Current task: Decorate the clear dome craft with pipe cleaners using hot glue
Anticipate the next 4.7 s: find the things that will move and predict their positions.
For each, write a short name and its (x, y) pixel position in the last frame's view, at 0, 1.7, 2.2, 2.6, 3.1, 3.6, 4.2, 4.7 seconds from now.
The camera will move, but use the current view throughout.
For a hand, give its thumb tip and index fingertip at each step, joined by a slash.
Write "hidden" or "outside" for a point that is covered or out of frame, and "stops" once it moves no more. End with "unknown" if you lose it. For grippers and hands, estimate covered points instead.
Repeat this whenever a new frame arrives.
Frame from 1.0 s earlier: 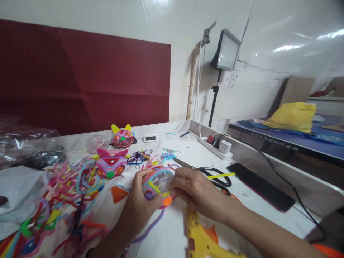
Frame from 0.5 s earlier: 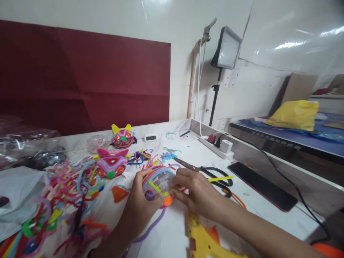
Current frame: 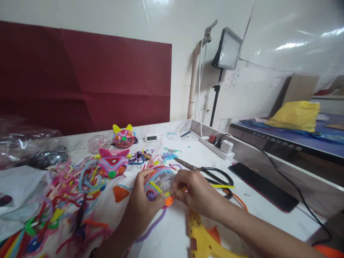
yellow hot glue gun: (204, 241) hidden hidden (208, 199) (205, 192) (201, 190) (203, 189) (206, 189)
yellow pipe cleaner: (216, 186) (194, 193) (176, 193) (172, 194) stops

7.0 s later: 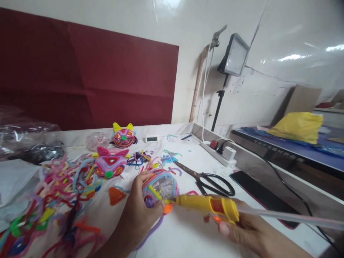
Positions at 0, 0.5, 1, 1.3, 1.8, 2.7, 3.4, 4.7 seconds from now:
yellow hot glue gun: (212, 207) (199, 231) (186, 256) stops
yellow pipe cleaner: (168, 202) (194, 200) (194, 199) (186, 198) (220, 195) (218, 188) (216, 189) (218, 191)
left hand: (157, 200)/(151, 176) (156, 196)/(149, 175) (156, 194)/(148, 174) (156, 192)/(149, 174) (156, 194)/(148, 174) (156, 195)/(151, 174) (154, 195)/(150, 174) (159, 193)/(150, 173)

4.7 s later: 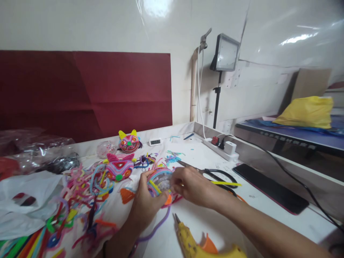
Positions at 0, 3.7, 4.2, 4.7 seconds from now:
yellow hot glue gun: (192, 245) (202, 200) (204, 198) (205, 193)
yellow pipe cleaner: (217, 183) (198, 181) stops
right hand: (178, 188)/(174, 191) (205, 216)/(201, 214) (206, 208)/(203, 210) (206, 206)/(200, 195)

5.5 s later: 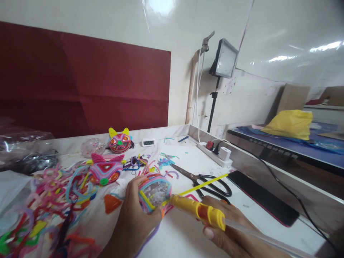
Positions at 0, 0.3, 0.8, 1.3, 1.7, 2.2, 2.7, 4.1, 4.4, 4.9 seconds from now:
yellow hot glue gun: (202, 211) (201, 207) (198, 199) (196, 193) (198, 196) (201, 208) (200, 214) (188, 252) (191, 256) (191, 256)
yellow pipe cleaner: (196, 188) (197, 188) (203, 187) (183, 196) (206, 186) (197, 190) (197, 191) (192, 188) (178, 194) (206, 174)
right hand: (202, 227)/(194, 222) (203, 224)/(193, 214) (202, 215)/(191, 199) (199, 205)/(196, 208) (200, 209)/(190, 205) (203, 224)/(191, 214) (201, 229)/(201, 232) outside (182, 199)/(179, 198) (170, 187)/(172, 191)

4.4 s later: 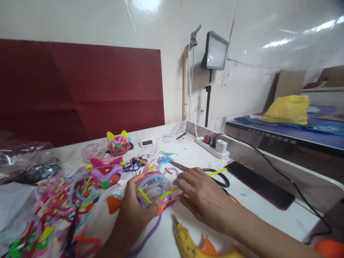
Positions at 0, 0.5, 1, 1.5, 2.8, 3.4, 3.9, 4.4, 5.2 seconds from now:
yellow pipe cleaner: (175, 190) (201, 168) (198, 165) (198, 165) (160, 191) (157, 193) (208, 177) (162, 187) (178, 175)
left hand: (151, 196)/(142, 177) (152, 197)/(143, 177) (151, 197)/(141, 177) (152, 197)/(143, 177) (150, 196)/(145, 175) (148, 190)/(145, 176) (152, 188)/(148, 174) (149, 191)/(146, 175) (149, 190)/(144, 176)
right hand: (179, 193)/(176, 193) (168, 184)/(170, 188) (163, 185)/(166, 183) (165, 182)/(166, 185) (160, 176)/(164, 179) (158, 179)/(161, 180) (168, 187)/(165, 188) (170, 185)/(165, 183) (205, 247)/(195, 242)

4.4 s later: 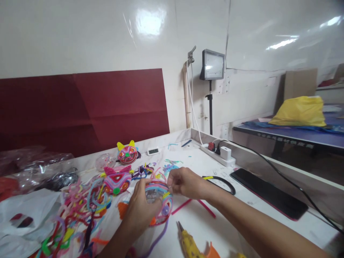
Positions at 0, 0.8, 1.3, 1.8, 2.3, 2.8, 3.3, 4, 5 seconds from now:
yellow hot glue gun: (192, 247) (192, 247) (193, 229) (194, 213) (194, 198) (191, 192) (192, 191) stops
yellow pipe cleaner: (168, 193) (182, 182) (180, 181) stops
right hand: (175, 191)/(170, 189) (208, 251)/(199, 246) unknown

